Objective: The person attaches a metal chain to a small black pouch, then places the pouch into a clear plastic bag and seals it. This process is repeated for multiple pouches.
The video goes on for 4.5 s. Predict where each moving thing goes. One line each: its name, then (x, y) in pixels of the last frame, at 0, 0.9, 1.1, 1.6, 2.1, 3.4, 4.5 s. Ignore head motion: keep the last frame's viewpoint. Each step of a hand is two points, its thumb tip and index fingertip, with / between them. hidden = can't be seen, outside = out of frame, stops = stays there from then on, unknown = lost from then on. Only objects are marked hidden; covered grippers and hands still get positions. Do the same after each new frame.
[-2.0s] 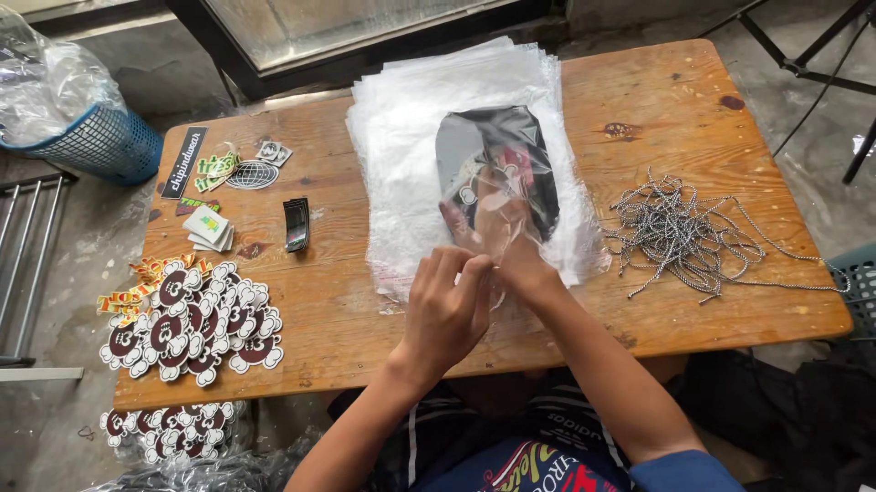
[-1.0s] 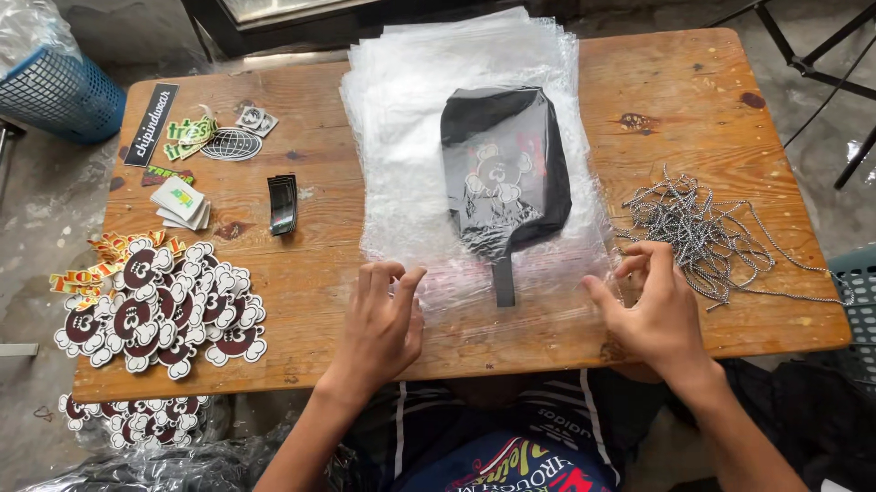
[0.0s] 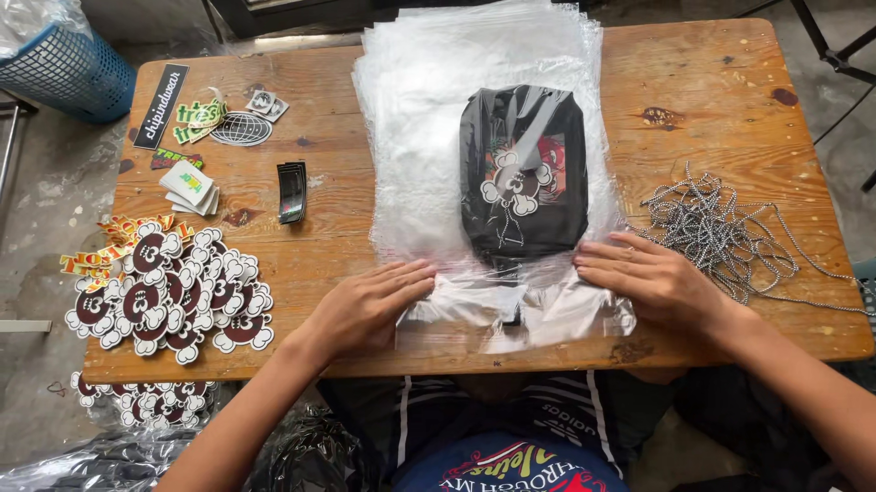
black pouch with red patch: (523, 175) (523, 175) (523, 175) (523, 175) (523, 175) (324, 409) outside
clear plastic bag: (506, 219) (502, 191) (502, 191) (503, 193) (503, 192) (312, 430) outside
left hand: (392, 302)/(433, 282) (405, 241)/(424, 266) (405, 230)/(412, 250) (408, 234)/(395, 208) (467, 272)/(513, 231) (219, 421)/(235, 392) outside
right hand: (617, 277)/(583, 275) (616, 220)/(604, 239) (612, 208)/(607, 232) (590, 220)/(595, 246) (596, 219)/(599, 250) (429, 334)/(415, 329) (266, 490)/(249, 463)

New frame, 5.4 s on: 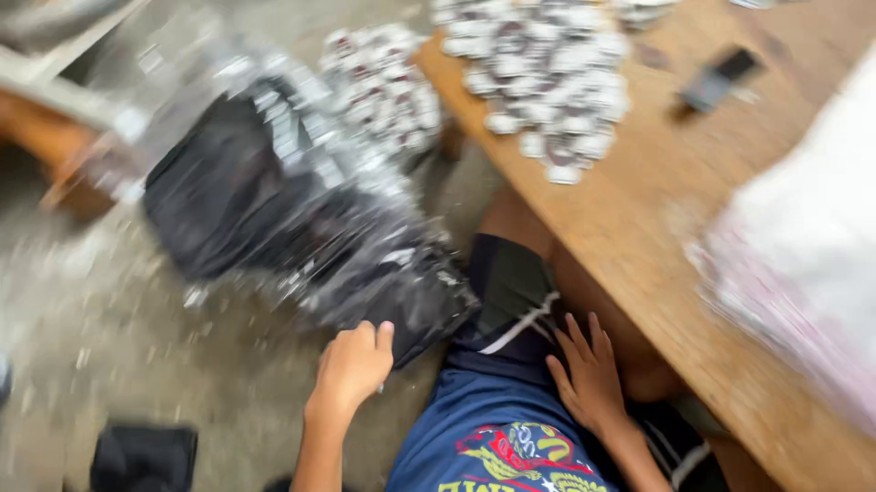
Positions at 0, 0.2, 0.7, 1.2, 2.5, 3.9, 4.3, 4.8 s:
left hand: (384, 324)/(374, 358) (522, 348)/(510, 362) (637, 491)/(631, 468) outside outside outside outside outside
right hand: (550, 359)/(557, 332) (603, 422)/(619, 396) outside outside outside outside outside outside

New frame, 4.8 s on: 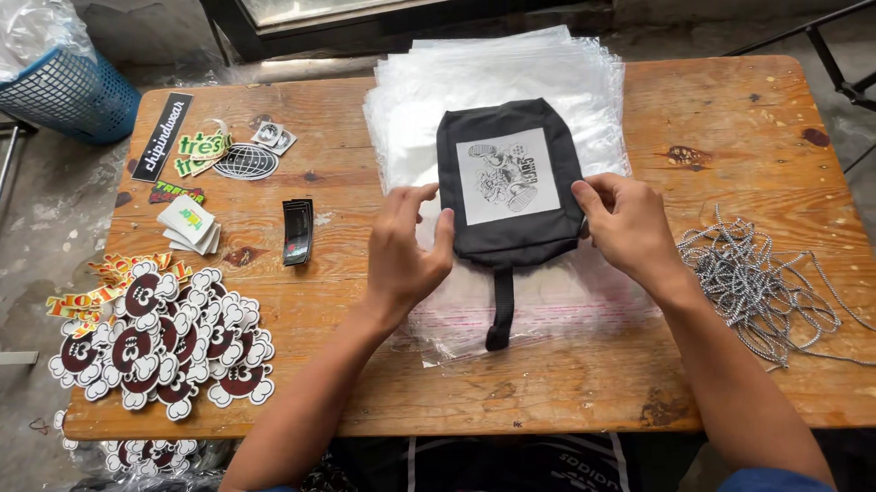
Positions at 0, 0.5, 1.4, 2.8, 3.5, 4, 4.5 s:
black-and-white chain cord: hidden hidden (686, 174) hidden (569, 199) (539, 218) (532, 222)
skull-and-crossbones hang tag: hidden hidden hidden (237, 336) (498, 209) (501, 233) (509, 244)
left hand: (447, 211)/(440, 186) (466, 225)/(474, 222) (486, 341)/(502, 336) (329, 469)/(328, 470) (514, 209)/(488, 217) (501, 234)/(487, 255) (512, 244)/(495, 260)
right hand: (578, 184)/(574, 197) (729, 186)/(728, 189) (693, 88)/(715, 88) (243, 302)/(276, 311) (568, 182)/(558, 172) (543, 222)/(546, 227) (532, 232)/(530, 233)

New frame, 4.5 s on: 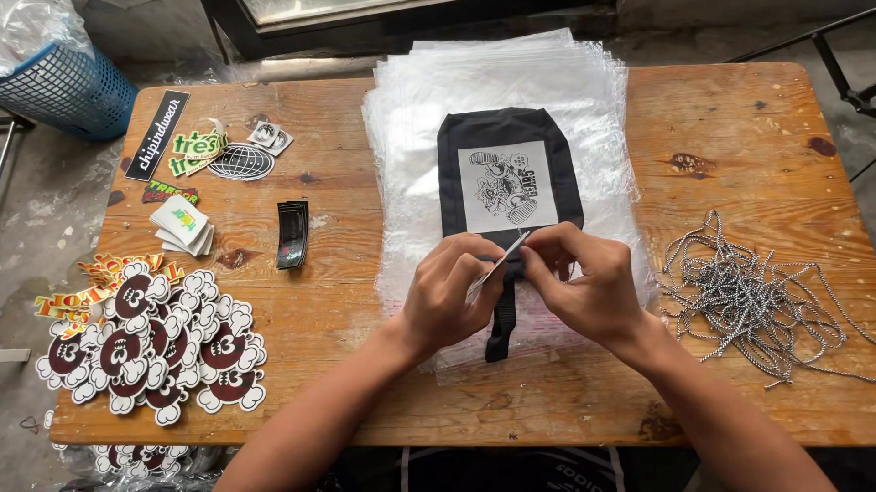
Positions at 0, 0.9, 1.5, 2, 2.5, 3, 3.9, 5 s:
black-and-white chain cord: (526, 238) (564, 242) (535, 273) (519, 275) (521, 268) (514, 262) (518, 257) (510, 253)
skull-and-crossbones hang tag: (501, 260) (520, 267) (544, 297) (541, 314) (537, 297) (523, 298) stops
left hand: (504, 260)/(487, 276) (509, 270)/(502, 281) (487, 277)/(522, 268) (500, 271)/(490, 286) (475, 254)/(472, 271) (491, 236)/(489, 253) (499, 252)/(504, 244) (502, 251)/(499, 241)
right hand: (525, 248)/(523, 250) (592, 204)/(586, 202) (547, 265)/(549, 259) (523, 275)/(524, 274) (557, 238)/(554, 229) (572, 240)/(534, 225) (535, 230)/(514, 218) (514, 249)/(508, 240)

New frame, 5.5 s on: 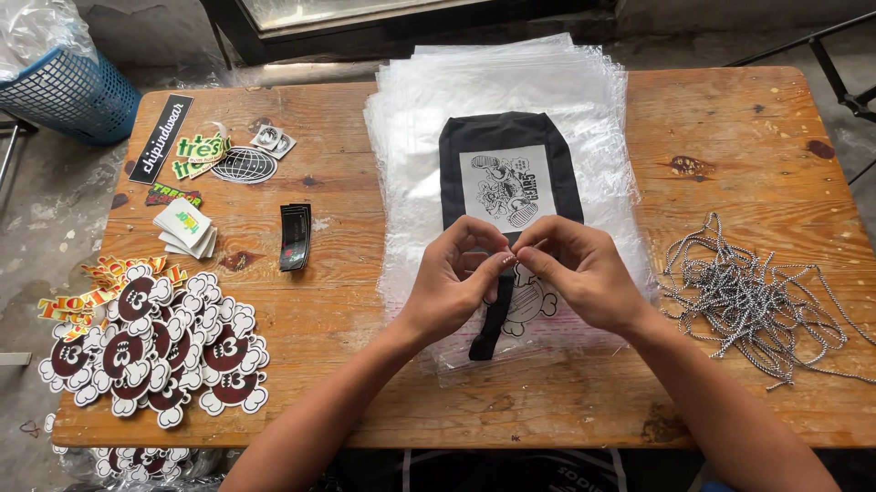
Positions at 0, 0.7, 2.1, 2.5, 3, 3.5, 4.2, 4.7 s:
left hand: (508, 255)/(506, 244) (508, 262)/(518, 256) (504, 256)/(510, 253) (507, 264)/(510, 266) (506, 265)/(510, 267) (502, 258)/(509, 261) (502, 254)/(504, 255) (482, 268)/(494, 269)
right hand: (521, 252)/(510, 248) (522, 249)/(518, 260) (520, 253)/(515, 244) (516, 262)/(511, 268) (517, 264)/(511, 266) (509, 264)/(507, 259) (524, 248)/(515, 252) (544, 248)/(523, 265)

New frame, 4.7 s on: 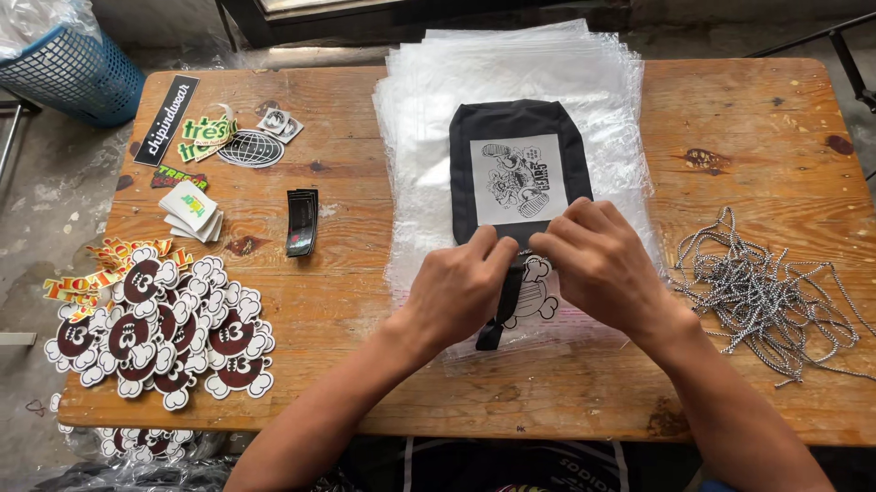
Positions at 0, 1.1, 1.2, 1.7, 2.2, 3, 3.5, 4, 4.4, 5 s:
black pouch with white patch: (519, 178) (519, 178) (519, 178) (519, 178) (517, 186) (585, 231) (643, 323) (654, 381) (624, 332) (569, 251)
black-and-white chain cord: (524, 254) (523, 241) (527, 240) (508, 232) (513, 259) (612, 353) (713, 424) outside (701, 433) (607, 329)
skull-and-crossbones hang tag: (530, 292) (548, 296) (544, 266) (534, 204) (519, 207) (600, 275) (666, 349) (705, 416) (650, 357) (596, 268)
clear plastic bag: hidden hidden hidden hidden hidden (501, 222) (521, 219) (537, 236) (563, 249) (565, 264)
left hand: (494, 255)/(506, 256) (494, 246)/(491, 245) (492, 246)/(490, 246) (485, 240)/(480, 240) (476, 223)/(448, 193) (595, 280)/(552, 306) (504, 340)/(493, 311) (512, 292)/(505, 295) (550, 306)/(541, 306) (578, 331)/(568, 327)
right hand: (558, 235)/(536, 252) (534, 280)/(546, 269) (546, 261)/(549, 248) (550, 232)/(527, 231) (551, 234)/(575, 184) (622, 310)/(639, 264) (724, 383)/(707, 351) (797, 449)/(769, 401) (728, 404)/(714, 359) (642, 313)/(636, 275)

